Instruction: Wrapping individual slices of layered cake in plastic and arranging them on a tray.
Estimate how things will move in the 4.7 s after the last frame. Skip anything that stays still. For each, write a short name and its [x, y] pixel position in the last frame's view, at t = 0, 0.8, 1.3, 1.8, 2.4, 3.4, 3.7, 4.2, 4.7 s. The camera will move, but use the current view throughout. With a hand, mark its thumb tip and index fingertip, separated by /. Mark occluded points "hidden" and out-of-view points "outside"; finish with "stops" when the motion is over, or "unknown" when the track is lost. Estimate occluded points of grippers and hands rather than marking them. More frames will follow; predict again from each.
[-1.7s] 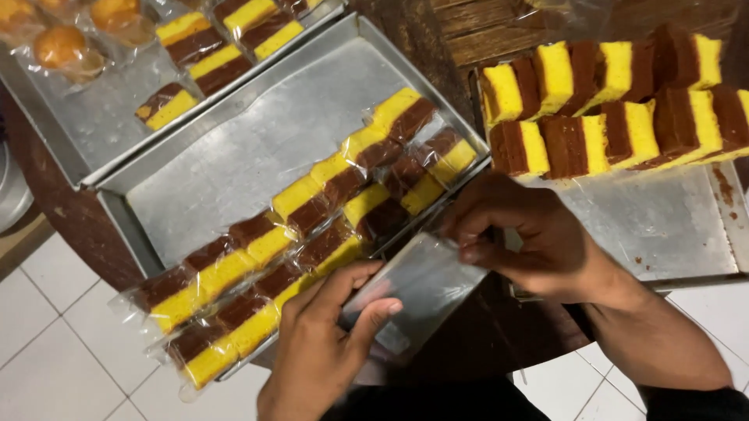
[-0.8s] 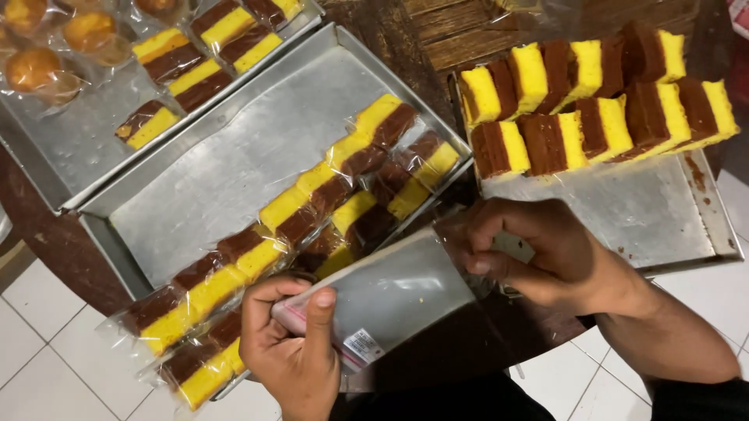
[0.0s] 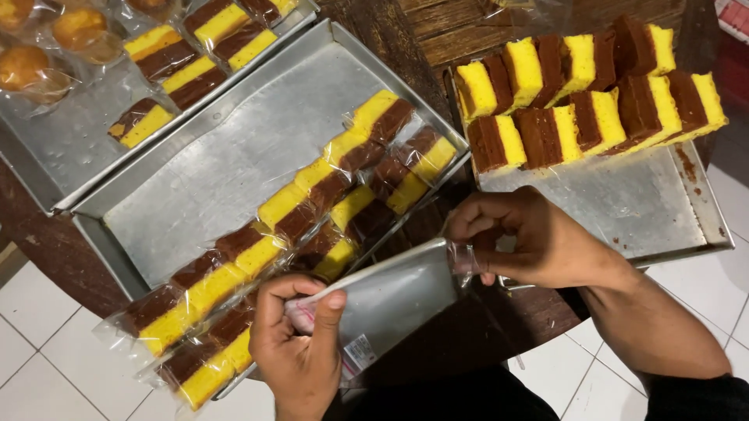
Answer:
pack of clear plastic bags: [380, 304] [404, 322] [363, 99] [427, 41] [420, 42] stops
single clear plastic bag: [459, 260] [494, 249] [567, 206] [552, 238] [510, 312] [499, 312] [547, 289] [502, 254] [484, 266]
left hand: [336, 292]/[319, 293] [352, 309]/[332, 314] [342, 47]/[314, 51] [479, 71]/[467, 30] [490, 288]/[480, 308] [500, 317]/[471, 287] [487, 271]/[464, 212] [450, 250]/[447, 242] [440, 257]/[439, 255]
right hand: [464, 259]/[456, 249] [548, 214]/[556, 200] [645, 179]/[658, 169] [600, 202]/[632, 202] [547, 305]/[569, 285] [524, 307]/[527, 298] [605, 283]/[590, 271] [554, 238]/[544, 239] [517, 257]/[530, 213]

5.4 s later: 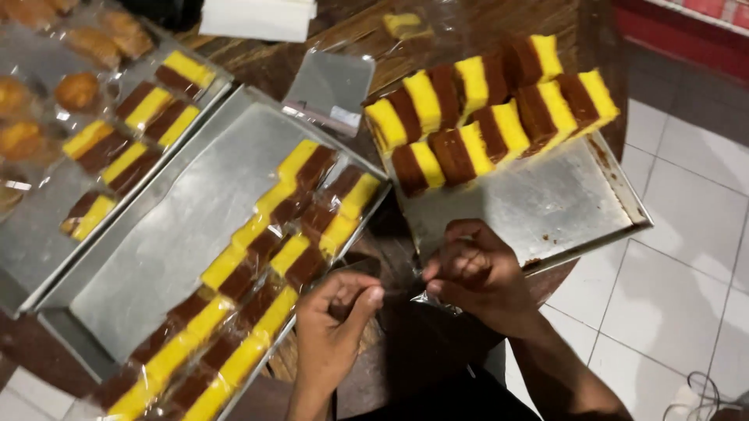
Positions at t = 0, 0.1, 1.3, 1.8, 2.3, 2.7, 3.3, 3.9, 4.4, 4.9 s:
single clear plastic bag: [406, 284] [405, 286] [413, 292] [388, 287] [368, 292] [369, 278] [361, 285] [342, 281] [348, 294] [350, 286]
left hand: [379, 291]/[380, 290] [381, 290]/[381, 290] [398, 290]/[385, 289] [386, 329]/[392, 256] [324, 380]/[344, 221] [352, 308]/[351, 216] [360, 302]/[342, 213] [310, 279]/[312, 204] [312, 280]/[322, 207] [311, 272]/[332, 202]
right hand: [428, 287]/[445, 244] [425, 288]/[446, 249] [470, 297]/[438, 280] [454, 298]/[389, 264] [465, 284]/[397, 245] [454, 275]/[373, 235] [453, 288]/[371, 256] [476, 315]/[437, 280] [453, 198]/[467, 142] [467, 194]/[461, 140]

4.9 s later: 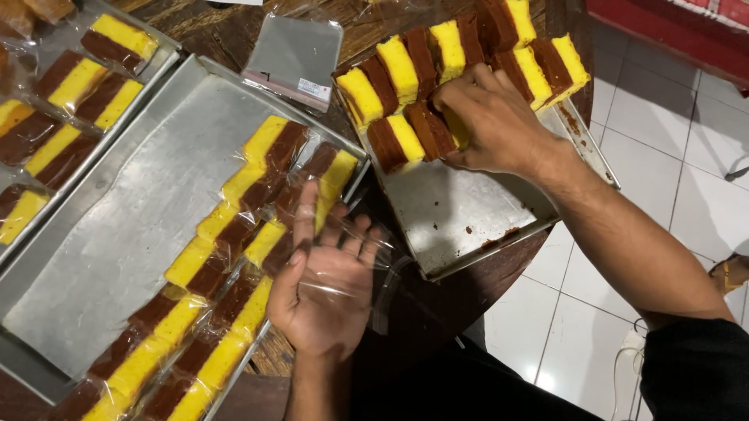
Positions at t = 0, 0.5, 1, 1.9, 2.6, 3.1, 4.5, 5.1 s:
single clear plastic bag: [343, 269] [346, 263] [345, 255] [345, 257] [346, 246] [349, 238] [362, 233] [354, 228]
yellow and brown cake slice: [438, 126] [441, 126] [460, 166] [450, 190] [393, 258] [392, 244] [385, 232] [367, 232]
left hand: [301, 256]/[314, 180] [309, 248]/[322, 178] [307, 247]/[319, 178] [303, 241]/[318, 174] [299, 246]/[317, 179] [302, 250]/[304, 176] [361, 242]/[336, 213] [354, 238]/[298, 196]
right hand: [449, 166]/[441, 109] [444, 168]/[437, 115] [468, 201]/[456, 163] [453, 226]/[475, 196] [420, 299]/[427, 261] [399, 282]/[423, 249] [392, 276]/[431, 257] [387, 289]/[427, 261]

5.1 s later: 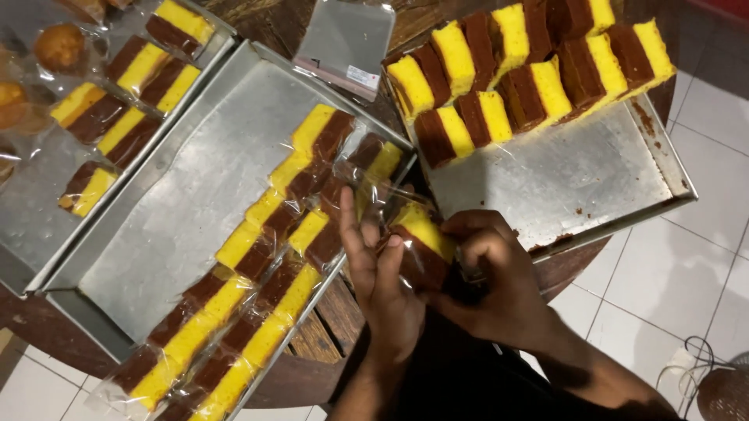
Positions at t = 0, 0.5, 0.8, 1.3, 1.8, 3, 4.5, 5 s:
single clear plastic bag: [398, 228] [408, 237] [408, 244] [414, 227] [420, 267] [436, 262] [426, 264] [432, 256]
yellow and brown cake slice: [421, 243] [434, 250] [434, 258] [432, 236] [430, 276] [438, 264] [428, 267] [436, 258]
left hand: [398, 239]/[342, 191] [422, 254]/[368, 190] [412, 263]/[372, 207] [411, 265]/[372, 208] [431, 275]/[419, 239] [409, 260]/[413, 206] [407, 267]/[401, 224] [423, 269]/[411, 241]
right hand: [426, 292]/[472, 269] [439, 287]/[493, 274] [438, 299]/[488, 277] [427, 273]/[483, 262] [458, 308]/[476, 269] [431, 296]/[434, 253] [432, 311]/[467, 227] [445, 282]/[489, 212]

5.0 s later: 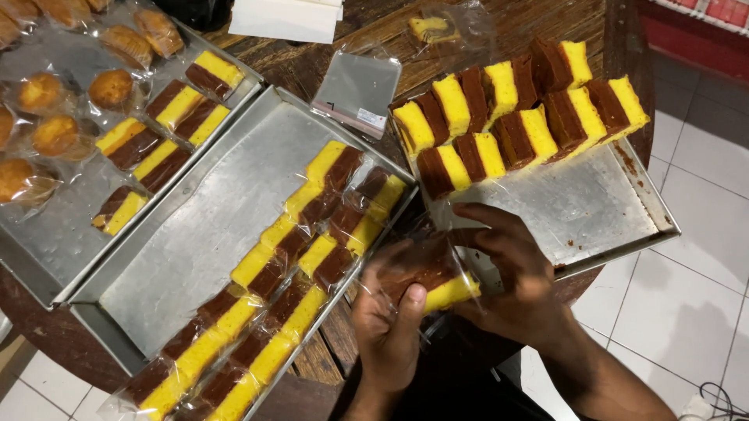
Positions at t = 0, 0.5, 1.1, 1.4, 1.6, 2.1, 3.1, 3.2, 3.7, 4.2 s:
single clear plastic bag: [427, 276] [427, 269] [425, 260] [411, 264] [429, 274] [465, 288] [493, 246] [483, 249] [501, 299] [557, 262]
yellow and brown cake slice: [431, 278] [430, 273] [425, 260] [407, 260] [425, 264] [462, 279] [499, 250] [485, 254] [501, 303] [560, 268]
left hand: [419, 289]/[409, 263] [429, 287]/[408, 241] [431, 284]/[422, 251] [404, 282]/[410, 277] [419, 287]/[423, 262] [417, 287]/[454, 274] [466, 205]/[469, 200] [478, 208]/[482, 206] [526, 283]/[520, 272] [471, 275]/[472, 248]
right hand: [439, 300]/[475, 236] [444, 293]/[483, 229] [439, 294]/[485, 218] [495, 305]/[494, 228] [463, 289]/[469, 275] [479, 282]/[468, 271] [492, 279]/[508, 239] [503, 308]/[509, 263] [554, 279]/[535, 271] [559, 220]/[554, 223]

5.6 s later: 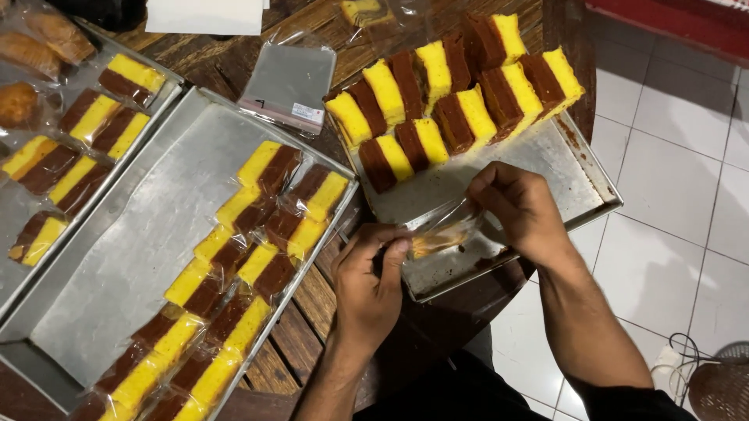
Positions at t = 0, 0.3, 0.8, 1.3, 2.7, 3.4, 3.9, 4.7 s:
single clear plastic bag: [439, 234] [430, 242] [413, 249] [438, 239] [462, 253] [467, 250] [454, 242] [456, 223]
yellow and brown cake slice: [438, 241] [430, 245] [413, 253] [444, 239] [462, 253] [463, 249] [453, 245] [455, 228]
left hand: [401, 240]/[408, 232] [404, 240]/[409, 232] [399, 245]/[415, 234] [404, 241]/[418, 233] [428, 231]/[433, 223] [435, 218]/[438, 209] [409, 213]/[409, 200] [434, 232]/[430, 210]
right hand: [472, 189]/[469, 199] [458, 227]/[457, 223] [411, 240]/[417, 223] [427, 226]/[430, 213] [563, 264]/[587, 207] [477, 293]/[479, 216] [480, 265]/[471, 232] [492, 229]/[481, 204]

